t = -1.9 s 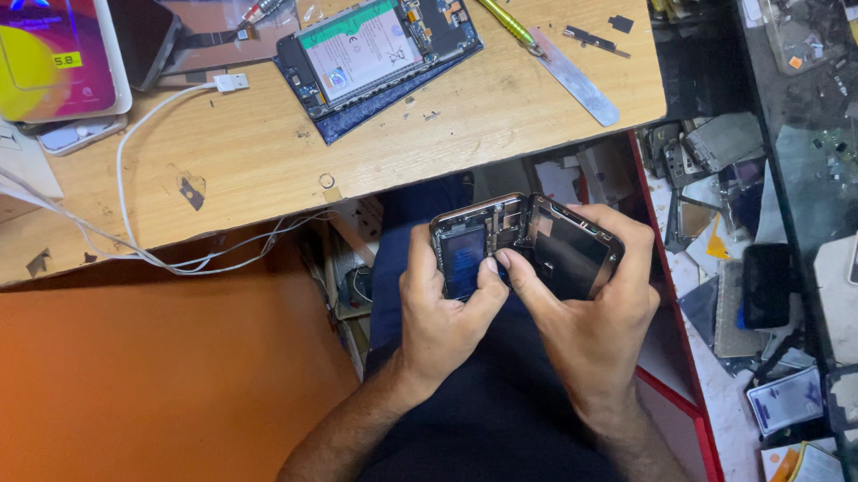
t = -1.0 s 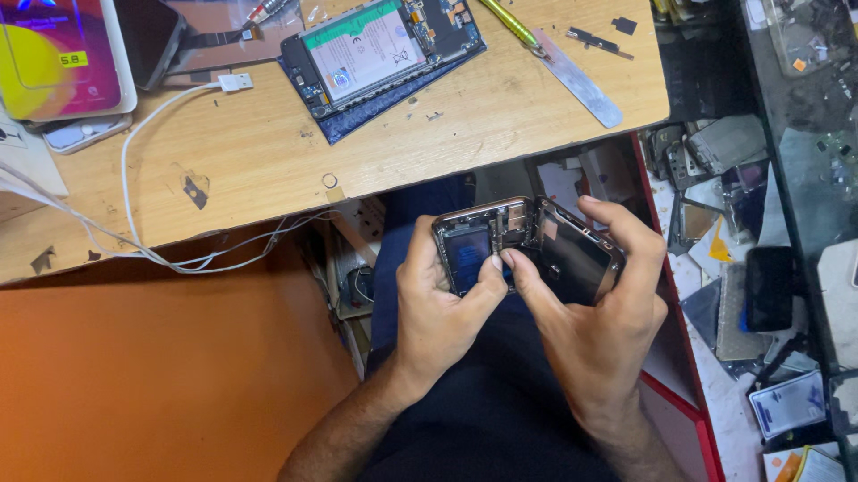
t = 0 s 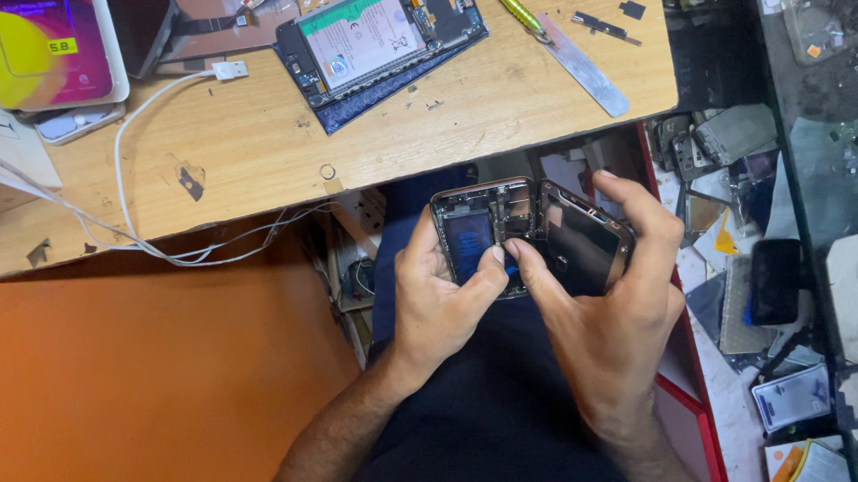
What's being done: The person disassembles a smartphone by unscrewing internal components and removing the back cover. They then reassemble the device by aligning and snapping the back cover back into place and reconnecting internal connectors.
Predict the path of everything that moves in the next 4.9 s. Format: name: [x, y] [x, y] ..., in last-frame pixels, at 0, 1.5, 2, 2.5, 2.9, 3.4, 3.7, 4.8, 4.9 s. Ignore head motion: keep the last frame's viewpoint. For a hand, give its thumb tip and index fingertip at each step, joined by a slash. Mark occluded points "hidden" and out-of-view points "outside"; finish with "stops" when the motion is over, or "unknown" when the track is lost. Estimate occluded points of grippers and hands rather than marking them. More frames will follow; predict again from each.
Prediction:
black iPhone with gold frame: [531, 238] [521, 228] [518, 230] [513, 235] [524, 223] [527, 224] [523, 222] [523, 230] [523, 230]
left hand: [497, 251]/[488, 211] [496, 242]/[483, 192] [495, 245]/[488, 206] [492, 250]/[482, 206] [497, 256]/[486, 195] [503, 251]/[488, 195] [502, 246]/[485, 191] [507, 247]/[487, 212] [507, 247]/[485, 213]
right hand: [513, 244]/[609, 182] [513, 234]/[586, 155] [503, 238]/[593, 153] [499, 246]/[585, 168] [510, 233]/[591, 148] [515, 230]/[593, 143] [515, 232]/[587, 145] [519, 240]/[586, 174] [516, 235]/[585, 168]

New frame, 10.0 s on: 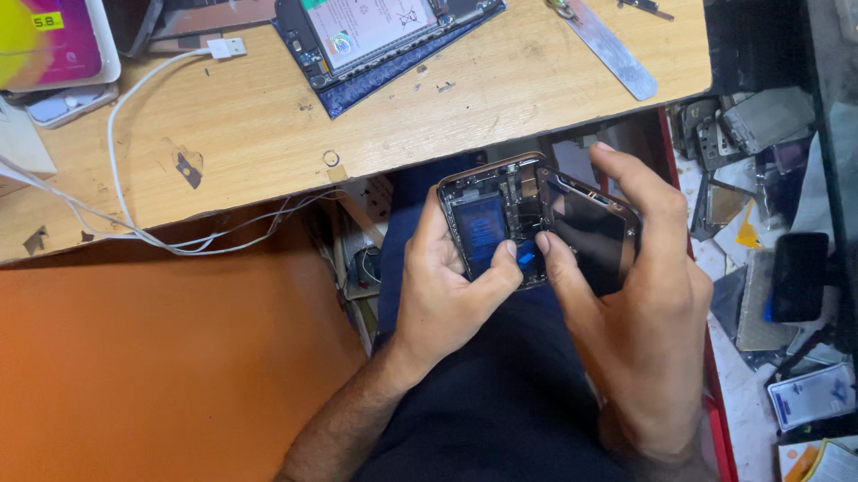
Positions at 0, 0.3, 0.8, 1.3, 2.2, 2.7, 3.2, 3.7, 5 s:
black iPhone with gold frame: [536, 224] [531, 227] [530, 229] [527, 231] [537, 223] [540, 237] [547, 241] [560, 251] [545, 259]
left hand: [512, 246]/[498, 190] [513, 245]/[495, 187] [511, 245]/[495, 194] [513, 245]/[496, 197] [520, 262]/[522, 188] [477, 220]/[525, 197] [489, 240]/[526, 195] [513, 259]/[536, 191] [514, 285]/[531, 197]
right hand: [544, 238]/[612, 151] [540, 243]/[606, 155] [538, 243]/[603, 155] [538, 245]/[603, 158] [551, 239]/[568, 165] [507, 278]/[556, 190] [521, 290]/[562, 211] [580, 297]/[583, 212] [531, 330]/[550, 243]

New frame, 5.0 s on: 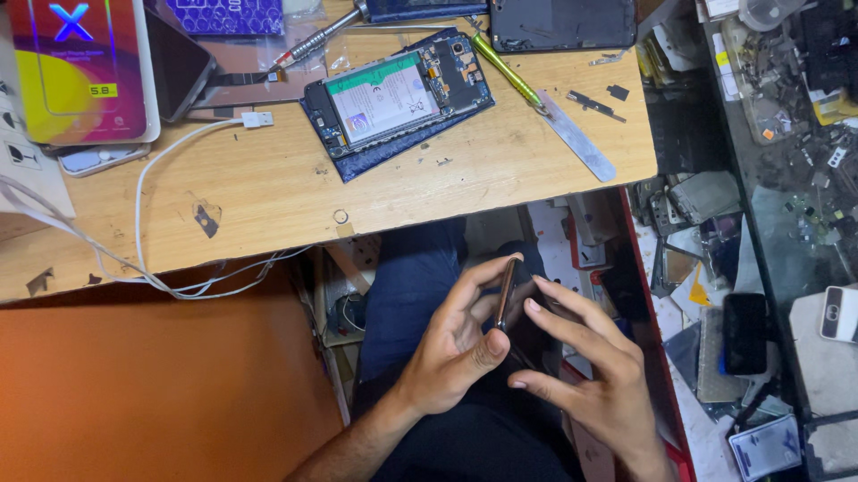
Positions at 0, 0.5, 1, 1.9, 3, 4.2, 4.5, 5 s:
black iPhone with gold frame: [526, 319] [526, 325] [519, 314] [516, 308] [553, 175] [542, 173] stops
blue phone back cover: [401, 145] [401, 145] [401, 145] [401, 145] [418, 124] [429, 113] stops
left hand: [500, 342]/[513, 262] [500, 363]/[518, 268] [496, 331]/[503, 272] [487, 284]/[489, 284] [406, 140]/[364, 70] [403, 160]/[343, 94] stops
right hand: [513, 384]/[529, 304] [508, 387]/[535, 318] [498, 354]/[520, 308] [492, 336]/[543, 274] [518, 210]/[590, 141] [510, 206]/[577, 139] stops

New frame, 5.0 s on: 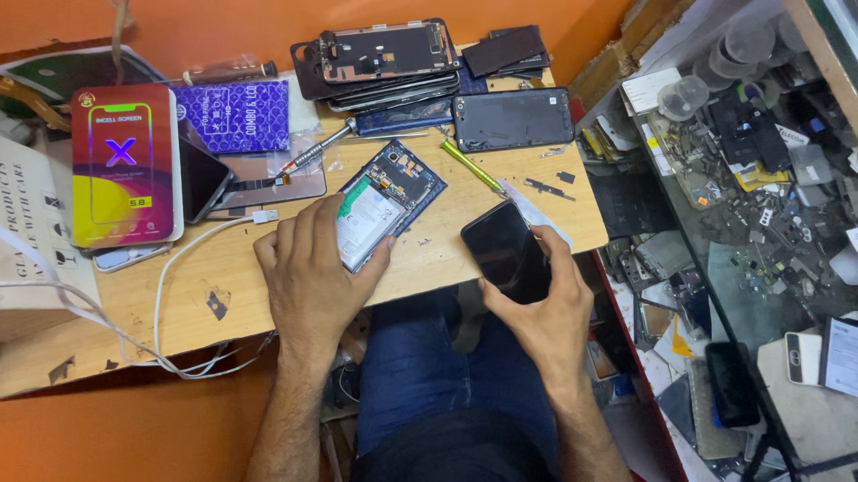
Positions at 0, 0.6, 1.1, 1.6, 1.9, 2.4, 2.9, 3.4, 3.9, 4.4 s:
black iPhone with gold frame: [508, 253] [507, 253] [507, 252] [507, 253] [506, 253] [507, 254] [512, 256] [477, 224] [441, 185] [451, 193]
opened phone with white and green battery: [379, 205] [380, 206] [379, 206] [379, 206] [379, 206] [378, 206] [382, 204] [370, 201] [326, 221] [451, 333]
left hand: [389, 247]/[337, 199] [389, 248]/[336, 199] [389, 248]/[337, 199] [389, 248]/[336, 198] [389, 248]/[336, 199] [388, 247]/[336, 199] [393, 250]/[340, 193] [385, 240]/[322, 180] [361, 260]/[279, 202] [467, 381]/[412, 304]
right hand: [485, 282]/[536, 227] [485, 282]/[536, 228] [485, 281]/[536, 228] [484, 282]/[537, 228] [484, 282]/[537, 228] [485, 283]/[536, 228] [489, 287]/[544, 230] [457, 262]/[505, 201] [417, 216]/[471, 166] [475, 349]/[458, 334]

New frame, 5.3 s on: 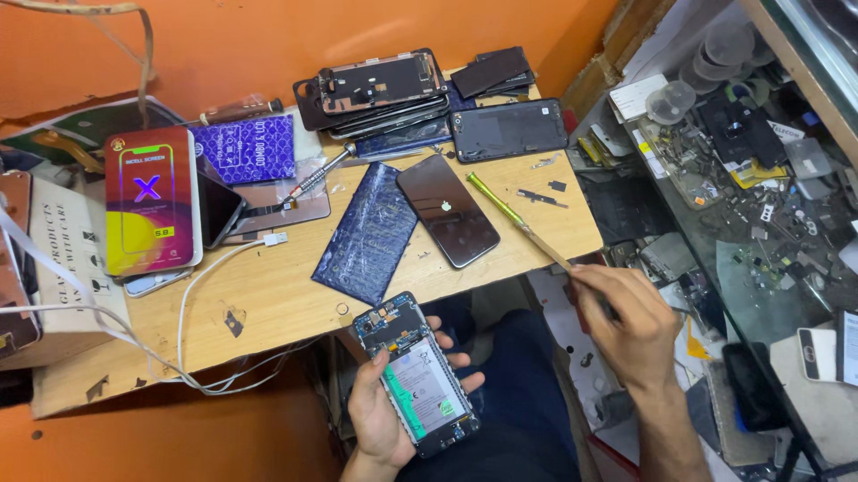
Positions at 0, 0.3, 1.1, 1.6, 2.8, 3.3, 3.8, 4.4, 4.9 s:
opened phone with white and green battery: [416, 375] [448, 358] [513, 258] [478, 313] [425, 345] [418, 342] [422, 335] [418, 338] [414, 338]
flat metal pry tool: [550, 250] [565, 258] [624, 285] [655, 337] [558, 401] [577, 396] [531, 444] [529, 436] [502, 452]
left hand: [378, 351]/[433, 321] [418, 334]/[475, 303] [493, 214]/[547, 222] [448, 287]/[507, 250] [376, 343]/[443, 278] [362, 334]/[435, 275] [348, 340]/[438, 279] [333, 354]/[439, 282] [338, 360]/[432, 284]
right hand: [579, 285]/[579, 268] [589, 279]/[590, 258] [642, 301]/[641, 290] [632, 369]/[631, 357] [509, 371]/[516, 358] [538, 385]/[546, 367] [493, 427]/[506, 409] [485, 420]/[499, 407] [462, 430]/[476, 418]

